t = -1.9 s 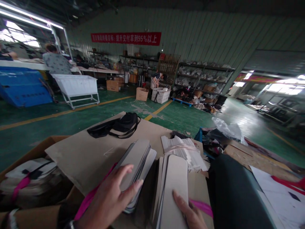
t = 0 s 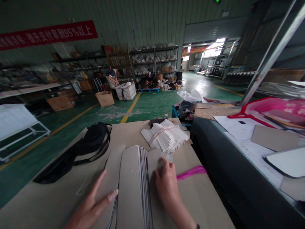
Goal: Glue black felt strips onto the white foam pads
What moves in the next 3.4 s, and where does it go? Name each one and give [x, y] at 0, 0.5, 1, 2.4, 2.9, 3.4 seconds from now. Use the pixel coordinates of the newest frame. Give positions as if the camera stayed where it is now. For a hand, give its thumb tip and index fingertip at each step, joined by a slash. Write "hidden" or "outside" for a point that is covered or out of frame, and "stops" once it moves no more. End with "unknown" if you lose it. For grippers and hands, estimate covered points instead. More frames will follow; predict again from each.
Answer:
right hand: [160, 174]/[163, 160] [166, 171]/[166, 158] [159, 172]/[159, 163] unknown

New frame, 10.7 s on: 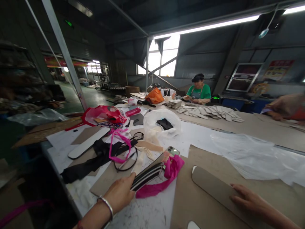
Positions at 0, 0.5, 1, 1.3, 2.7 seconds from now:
stack of white pads with black felt strips: hidden [145, 178] [138, 176] [133, 178] [86, 219]
white pad with black felt strip: [224, 194] [205, 189] [184, 183] [148, 192] [118, 209]

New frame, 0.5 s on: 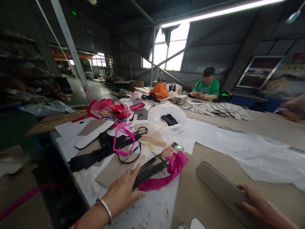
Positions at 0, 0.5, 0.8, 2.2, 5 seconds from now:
stack of white pads with black felt strips: [148, 172] [140, 169] [136, 172] [89, 209] hidden
white pad with black felt strip: [209, 187] [187, 180] [150, 185] [121, 202] hidden
left hand: [140, 191]/[139, 165] [138, 178]/[134, 157] [136, 178]/[133, 156] [85, 218]/[107, 197] unknown

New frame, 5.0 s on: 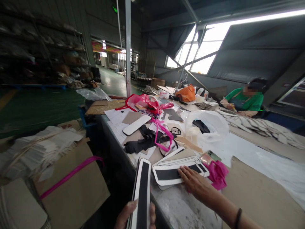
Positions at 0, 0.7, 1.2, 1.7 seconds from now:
right hand: [187, 179]/[178, 172] [155, 188]/[154, 200] [177, 187]/[175, 165] [188, 164]/[181, 161]

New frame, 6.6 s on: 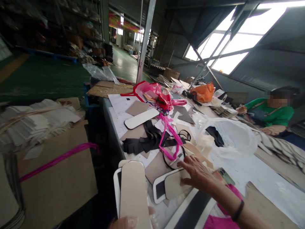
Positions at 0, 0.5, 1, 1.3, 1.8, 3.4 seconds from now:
stack of white pads with black felt strips: hidden [132, 208] [128, 201] [146, 190] [159, 176] [160, 151]
right hand: [185, 181]/[179, 167] [181, 177]/[180, 178] outside/[135, 204] outside/[147, 210] [185, 192]/[177, 185] [220, 155]/[217, 151]

